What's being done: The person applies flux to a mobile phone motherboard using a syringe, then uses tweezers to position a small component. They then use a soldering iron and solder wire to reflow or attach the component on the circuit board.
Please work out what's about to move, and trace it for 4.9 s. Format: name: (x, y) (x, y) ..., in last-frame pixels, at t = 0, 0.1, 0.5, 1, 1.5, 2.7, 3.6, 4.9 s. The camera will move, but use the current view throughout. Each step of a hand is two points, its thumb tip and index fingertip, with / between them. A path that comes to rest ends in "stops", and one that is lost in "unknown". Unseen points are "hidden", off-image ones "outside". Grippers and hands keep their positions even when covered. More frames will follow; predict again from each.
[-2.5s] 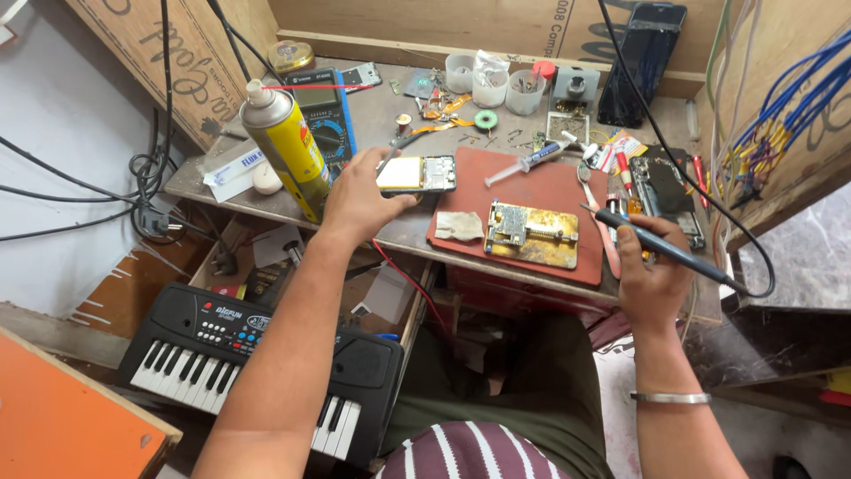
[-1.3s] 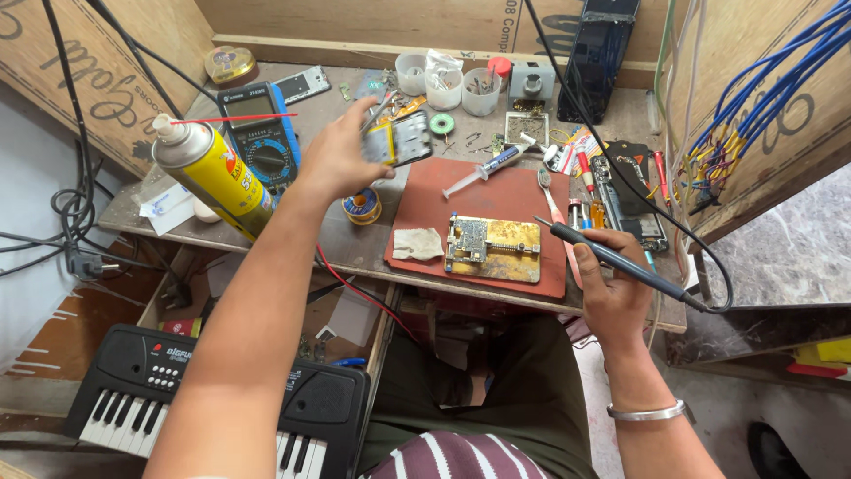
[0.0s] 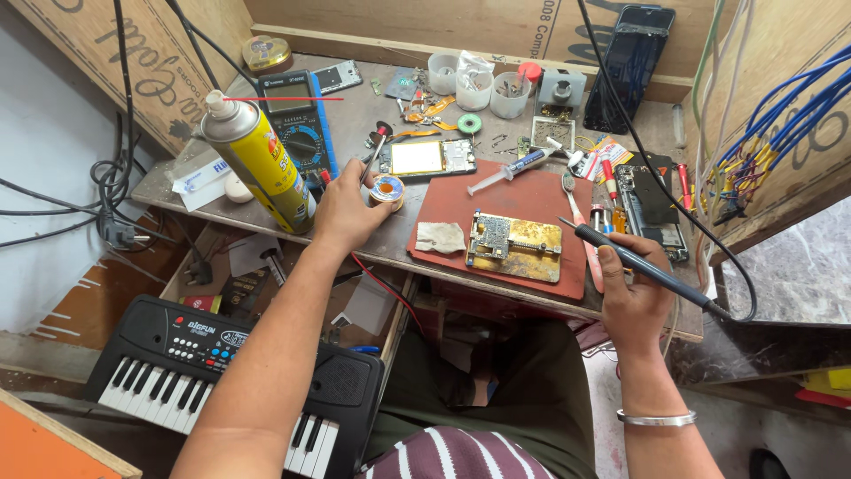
orange solder wire spool with blue label: (387, 190) (387, 188) (434, 202) (451, 212) (437, 198) (453, 209) (449, 203) (439, 189)
metal tweezers: (368, 165) (367, 163) (396, 182) (422, 187) (406, 177) (407, 187) (410, 199) (423, 168)
blue-gray soldering iron: (638, 263) (638, 263) (637, 235) (558, 212) (550, 222) (563, 217) (537, 247) (585, 258)
left hand: (398, 205)/(365, 185) (400, 199)/(365, 183) (446, 220)/(420, 194) (465, 231)/(437, 201) (451, 208)/(414, 199) (470, 231)/(421, 196) (475, 219)/(416, 199) (461, 196)/(420, 174)
right hand: (604, 249)/(615, 239) (606, 249)/(616, 238) (602, 221)/(610, 202) (506, 207)/(537, 180) (511, 216)/(531, 196) (514, 214)/(543, 186) (498, 243)/(521, 221) (566, 255)/(566, 238)

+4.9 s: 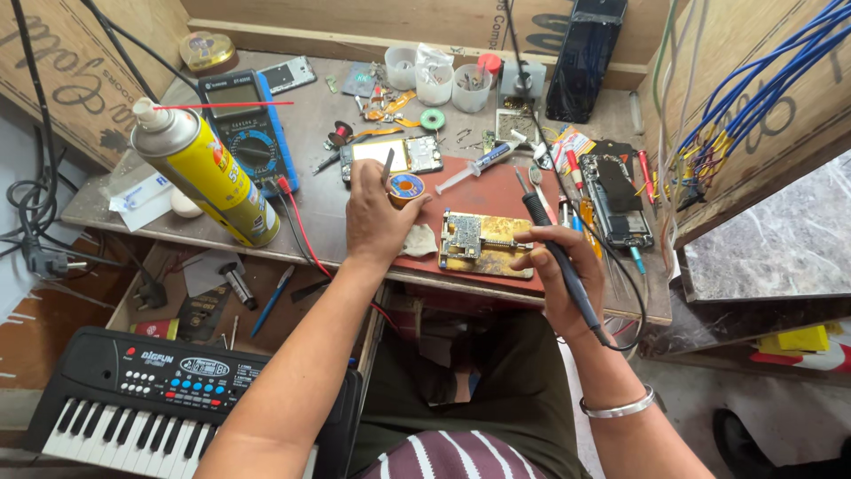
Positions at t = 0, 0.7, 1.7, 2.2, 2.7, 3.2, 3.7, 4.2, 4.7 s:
metal tweezers: (387, 170) (380, 178) (362, 174) (364, 185) (389, 203) (384, 193) stops
blue-gray soldering iron: (558, 255) (575, 263) (590, 257) (588, 229) (556, 198) (542, 205) stops
left hand: (429, 197)/(384, 177) (445, 208)/(382, 190) (367, 186)/(372, 182) (380, 197)/(374, 186) (405, 208)/(395, 198) (396, 197)/(393, 190) stops
right hand: (539, 253)/(538, 235) (555, 253)/(555, 226) (554, 241)/(560, 228) (562, 216)/(568, 201) (534, 191)/(533, 178) (523, 196)/(516, 185) stops

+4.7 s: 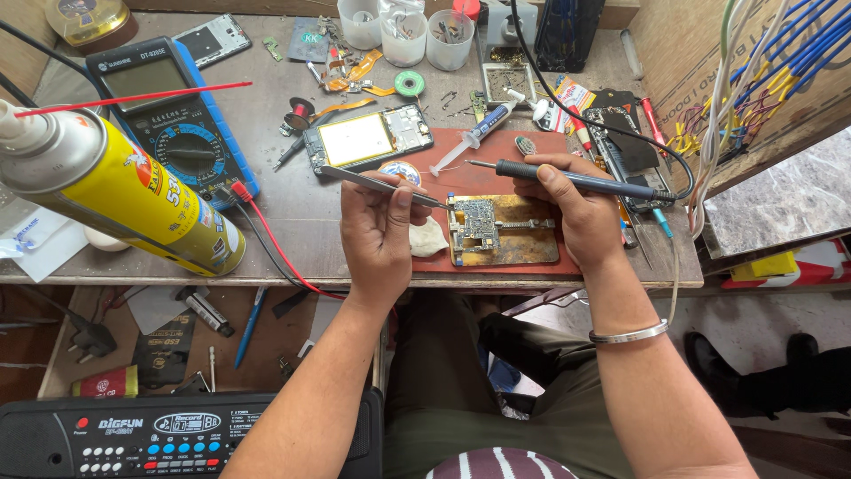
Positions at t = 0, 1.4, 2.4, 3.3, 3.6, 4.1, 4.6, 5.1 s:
metal tweezers: (383, 188) (384, 188) (399, 213) (413, 219) (411, 214) (415, 213) stops
blue-gray soldering iron: (566, 180) (590, 178) (647, 233) (589, 257) (575, 261) (569, 257) (578, 250) (574, 249)
left hand: (406, 191)/(396, 186) (406, 193)/(398, 186) (424, 218)/(410, 210) (439, 215)/(423, 205) (440, 213)/(423, 201) (449, 211)/(430, 195) stops
right hand: (547, 170)/(532, 160) (579, 161)/(559, 149) (639, 215)/(620, 219) (548, 251)/(557, 224) (529, 252)/(542, 235) (521, 240)/(532, 227) stops

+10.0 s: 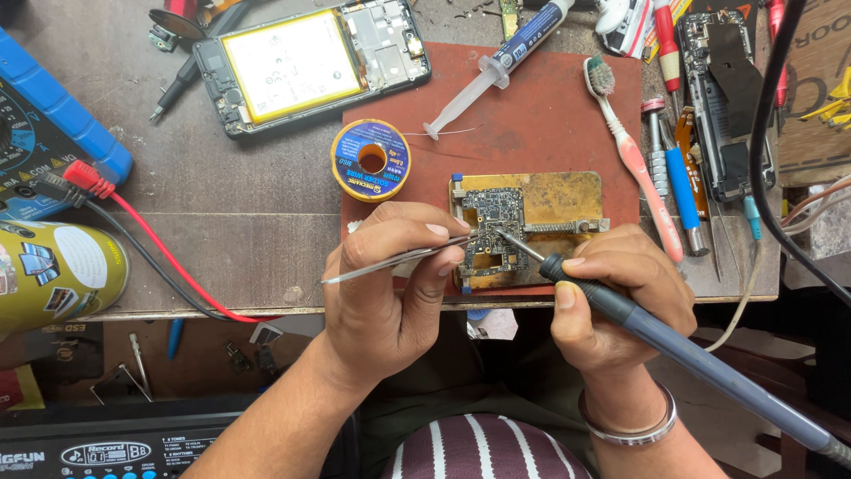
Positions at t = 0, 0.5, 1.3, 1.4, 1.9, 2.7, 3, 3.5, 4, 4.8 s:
metal tweezers: (398, 259) (397, 260) (377, 233) (367, 216) (381, 205) (448, 199) (444, 197) (455, 204) (474, 225) (493, 253)
blue-gray soldering iron: (649, 326) (648, 326) (659, 332) (660, 331) (774, 392) (748, 377) (770, 350) (765, 248) (748, 207) (744, 193)
brass PCB holder with clamped motherboard: (528, 230) (528, 230) (528, 230) (528, 230) (528, 230) (530, 235) (531, 217) (515, 197) (508, 198) (505, 191)
left hand: (461, 251)/(429, 231) (461, 251)/(429, 231) (418, 249)/(403, 228) (405, 244)/(402, 231) (401, 242)/(410, 240) (453, 226)/(447, 211) (449, 225)/(440, 215) (460, 237)/(455, 224) (470, 245)/(464, 237) (488, 272)/(478, 264)
right hand: (563, 275)/(582, 259) (563, 275)/(581, 259) (588, 278)/(610, 258) (591, 281)/(614, 260) (718, 354)/(701, 308) (709, 347)/(677, 327) (725, 317)/(694, 298) (721, 209)/(692, 190) (713, 177)/(683, 154) (702, 165)/(674, 144)

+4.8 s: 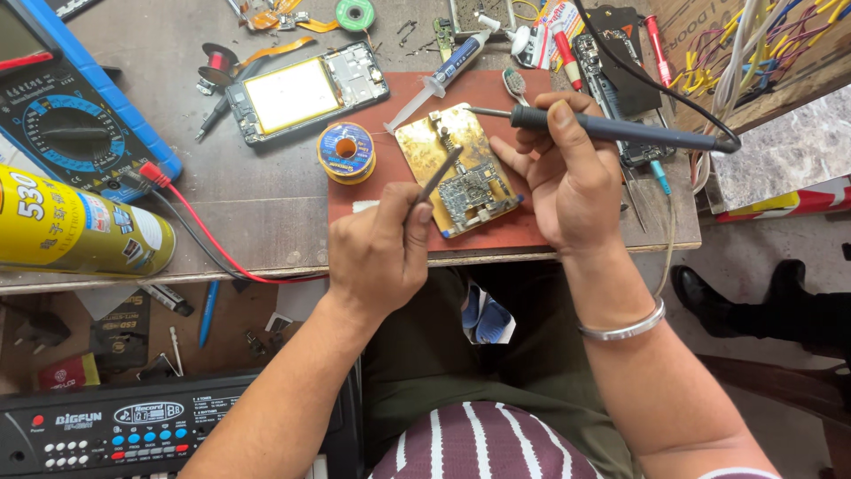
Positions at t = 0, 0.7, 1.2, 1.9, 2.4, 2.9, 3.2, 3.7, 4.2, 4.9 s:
metal tweezers: (428, 189) (366, 186) (366, 184) (370, 182) stops
blue-gray soldering iron: (598, 128) (606, 233) (587, 210) (582, 208) stops
left hand: (426, 201)/(420, 200) (390, 195)/(394, 183) (407, 182)/(393, 170) (414, 178)/(395, 165) stops
right hand: (563, 112)/(548, 104) (537, 207)/(551, 193) (529, 197)/(541, 187) (522, 193)/(535, 186) (520, 192)/(534, 184) (519, 193)/(532, 183) (519, 193)/(533, 184) (521, 192)/(536, 184) stops

